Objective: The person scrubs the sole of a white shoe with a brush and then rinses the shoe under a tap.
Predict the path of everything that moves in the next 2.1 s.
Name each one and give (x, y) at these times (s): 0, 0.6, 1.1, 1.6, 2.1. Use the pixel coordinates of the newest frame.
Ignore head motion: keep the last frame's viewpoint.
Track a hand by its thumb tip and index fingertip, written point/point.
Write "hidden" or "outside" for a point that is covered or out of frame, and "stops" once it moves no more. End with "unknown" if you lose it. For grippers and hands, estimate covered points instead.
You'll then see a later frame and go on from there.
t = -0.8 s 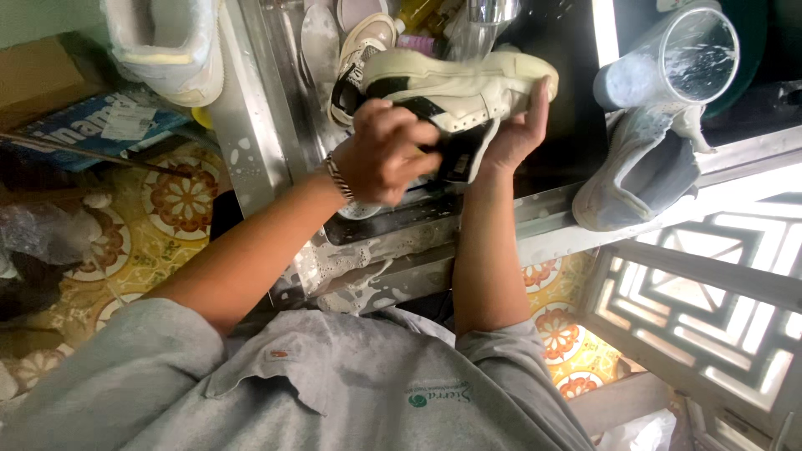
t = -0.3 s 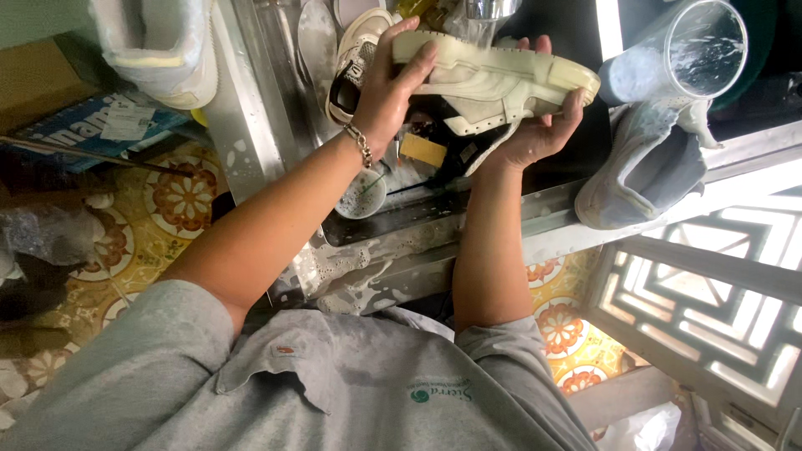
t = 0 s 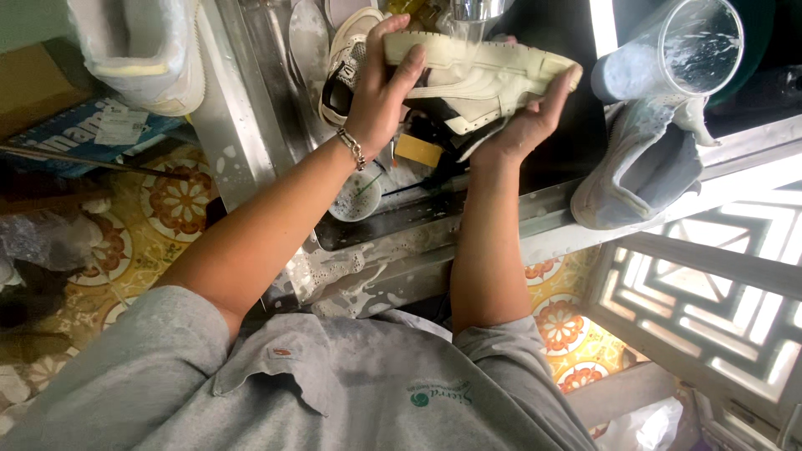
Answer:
white sneaker with black panels: (479, 81) (484, 77) (520, 88) (513, 90) (398, 139)
left hand: (415, 52)/(409, 23) (379, 19)/(426, 12) unknown
right hand: (570, 73)/(536, 44) (575, 79)/(547, 49) (521, 77)/(605, 83) (532, 66)/(594, 71) (443, 60)/(416, 70)

